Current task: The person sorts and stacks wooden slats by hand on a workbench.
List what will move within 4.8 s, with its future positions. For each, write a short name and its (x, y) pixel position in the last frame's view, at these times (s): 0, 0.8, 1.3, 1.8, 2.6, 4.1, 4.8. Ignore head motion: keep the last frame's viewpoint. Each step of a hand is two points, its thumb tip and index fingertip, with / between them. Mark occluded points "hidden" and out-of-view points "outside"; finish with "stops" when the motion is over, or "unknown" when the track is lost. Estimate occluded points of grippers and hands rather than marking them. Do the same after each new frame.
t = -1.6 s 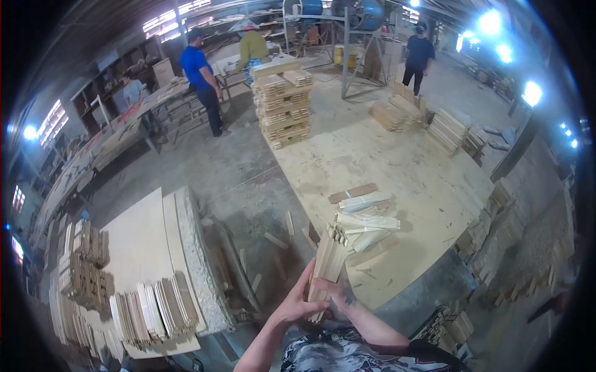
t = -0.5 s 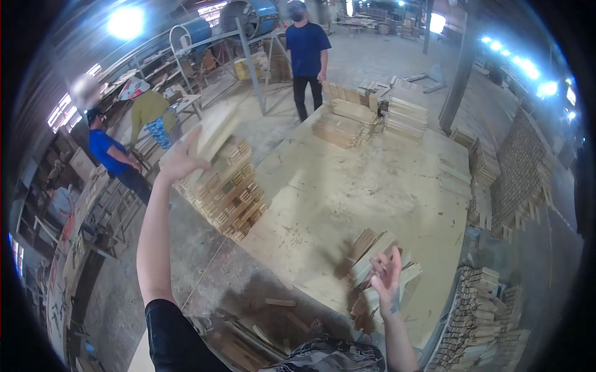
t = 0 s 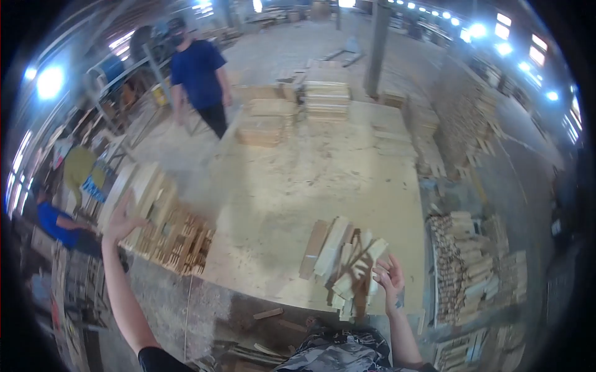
bundle of mixed-tone wooden slats: hidden hidden hidden hidden (322, 102) (358, 158) (389, 188)
left hand: (145, 224)/(129, 188) (429, 237)/(426, 232) (443, 212)/(440, 213) (404, 162)/(400, 163) (345, 92)/(336, 106) (380, 154)/(376, 161) (413, 189)/(412, 200)
right hand: (384, 272)/(393, 255) (438, 332)/(435, 333) (470, 279)/(467, 279) (453, 179)/(450, 179) (353, 102)/(348, 102) (390, 145)/(376, 148) (402, 165)/(394, 163)

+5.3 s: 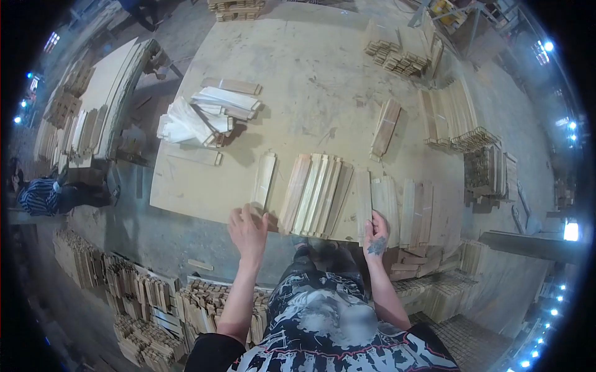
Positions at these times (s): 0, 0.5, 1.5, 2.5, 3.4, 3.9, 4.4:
pinkish wooden slat: (295, 193) (290, 190) (274, 192) stops
tan wooden slat: hidden hidden hidden (318, 183) (302, 194) stops
brown chalk-marked wooden slat: hidden hidden hidden (343, 187) (343, 187) (325, 187) (315, 198)
left hand: (262, 214)/(248, 205) (290, 217)/(278, 203) (308, 204)/(301, 207) (326, 211)/(316, 194) (335, 217)/(333, 196) (327, 213)/(325, 198) (234, 189)/(226, 183)

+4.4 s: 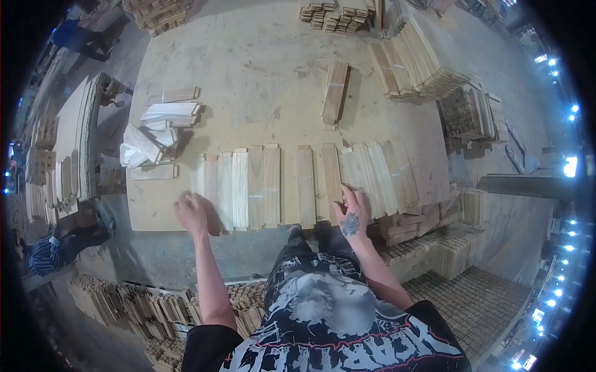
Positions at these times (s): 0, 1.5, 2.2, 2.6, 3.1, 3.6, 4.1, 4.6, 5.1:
cream wooden slat: (198, 189) (217, 196) (219, 202) stops
pinkish wooden slat: (212, 194) (231, 201) stops
pale greenish wooden slat: (225, 191) (247, 198) (249, 200) (252, 198) (271, 188) (410, 178) (397, 170) (392, 175) (392, 175)
white grained wooden slat: (240, 189) (261, 194) stops
tan wooden slat: (256, 186) (278, 191) (282, 192) (282, 192) (282, 192) (282, 192) (279, 194) (284, 191) (416, 172)
brown chalk-marked wooden slat: (272, 185) (293, 190) (298, 191) (298, 191) (298, 191) (298, 191) (297, 192) (301, 187) (426, 170)
left hand: (194, 196)/(187, 193) (218, 207)/(211, 201) (227, 247)/(234, 253) (252, 241)/(261, 242) (273, 240)/(282, 245) (300, 239)/(306, 240) (283, 233)/(291, 240) (293, 231)/(303, 233) (318, 242)/(324, 242)
right hand: (338, 204)/(343, 186) (389, 195)/(403, 181) (391, 194)/(402, 182) (391, 194)/(402, 182) (374, 197)/(385, 183) (415, 195)/(419, 182) (399, 196)/(405, 181) (294, 213)/(293, 215) (416, 197)/(415, 193)

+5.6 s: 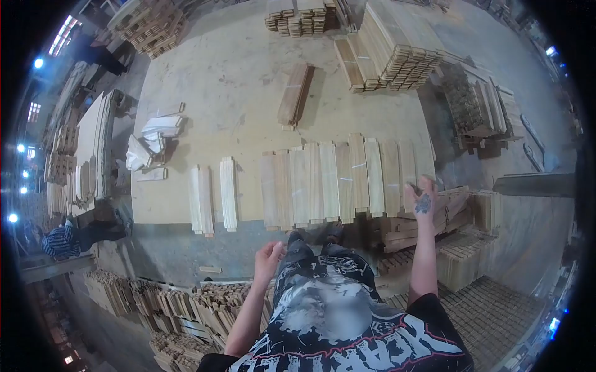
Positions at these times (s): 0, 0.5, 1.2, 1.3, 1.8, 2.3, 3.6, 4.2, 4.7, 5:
pinkish wooden slat: (207, 200) (207, 200) (215, 201) (236, 196) (260, 194) (260, 194) (210, 202) stops
white grained wooden slat: (228, 193) (228, 193) (228, 193) (228, 193) (229, 193) (178, 199) stops
tan wooden slat: (392, 177) (392, 177) (392, 177) (392, 177) (392, 177) (392, 177) (336, 182) (371, 178) stops
brown chalk-marked wooden slat: (408, 175) (400, 164) (400, 164) (400, 164) (400, 164) (404, 167) (351, 179) (386, 177) stops
reddish-brown wooden slat: (270, 190) (270, 190) (270, 190) (270, 190) (270, 190) (270, 190) (221, 200) stops
light brown wooden slat: (284, 189) (284, 189) (284, 189) (284, 189) (284, 189) (284, 189) (233, 199) stops
left hand: (281, 244)/(285, 245) (276, 227)/(282, 233) (212, 235)/(217, 239) (231, 232)/(235, 236) (227, 226)/(235, 228) (173, 226)/(177, 229) (198, 217)/(193, 216) (283, 245)/(279, 239) (299, 229)/(302, 235) (270, 202)/(274, 209)
right hand: (407, 189)/(424, 177) (384, 186)/(392, 171) (364, 190)/(369, 178) (366, 190)/(371, 178) (372, 189)/(378, 177) (387, 185)/(394, 176) (350, 189)/(363, 172) (278, 182)/(282, 154) (290, 169)/(290, 147) (287, 173)/(282, 152)

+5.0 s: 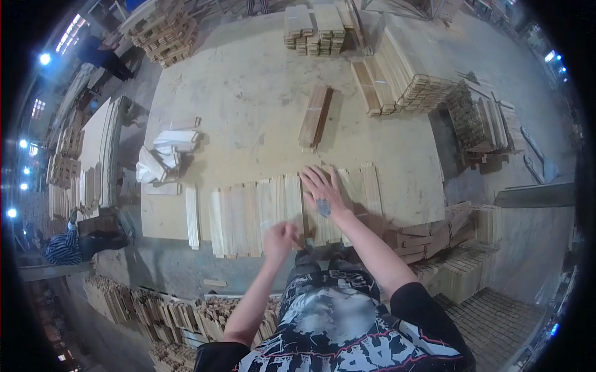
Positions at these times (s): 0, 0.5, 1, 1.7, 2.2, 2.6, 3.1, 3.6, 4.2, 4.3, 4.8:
brown chalk-marked wooden slat: (315, 115) (315, 117) (318, 197) (313, 205) (313, 205) (313, 205) (313, 205) (282, 192) (295, 207) stops
pale wooden slat: hidden hidden (316, 118) (315, 112) (325, 174) (331, 193) (326, 199) (320, 192) (321, 200) (321, 196) hidden
left hand: (292, 223)/(295, 230) (314, 142)/(305, 130) (327, 236)/(317, 216) (318, 129)/(299, 114) (318, 199)/(312, 193) (338, 224)/(323, 210) (302, 250)/(298, 224) (279, 232)/(278, 212) (322, 242)/(325, 228) (315, 233)/(316, 221) (322, 239)/(314, 221)
right hand: (307, 195)/(303, 174) (339, 196)/(335, 176) (342, 196)/(336, 180) (339, 199)/(329, 182) (340, 199)/(335, 188) (348, 190)/(344, 177) (328, 208)/(330, 188) (319, 211)/(324, 188) (340, 217)/(338, 202) (325, 221)/(321, 206) (318, 215)/(314, 196)

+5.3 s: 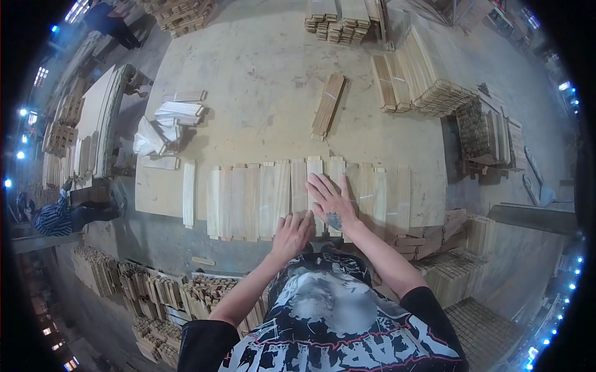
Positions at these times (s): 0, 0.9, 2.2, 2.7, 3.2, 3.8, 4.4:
tan chalk-marked wooden slat: (329, 105) (320, 165) (309, 191) stops
pale yellowish wooden slat: hidden (328, 104) (444, 182) (442, 201) (443, 203) (440, 198) (440, 198)
left hand: (310, 228)/(308, 214) (323, 205)/(316, 175) (330, 212)/(330, 200) (350, 222)/(342, 203) (363, 243)/(377, 212) (367, 246)/(369, 221) (284, 235)/(269, 225)
right hand: (316, 204)/(310, 185) (341, 198)/(343, 182) (432, 210)/(444, 198) (428, 228)/(441, 213) (432, 229)/(442, 217) (439, 227)/(445, 219) (420, 215)/(421, 208)

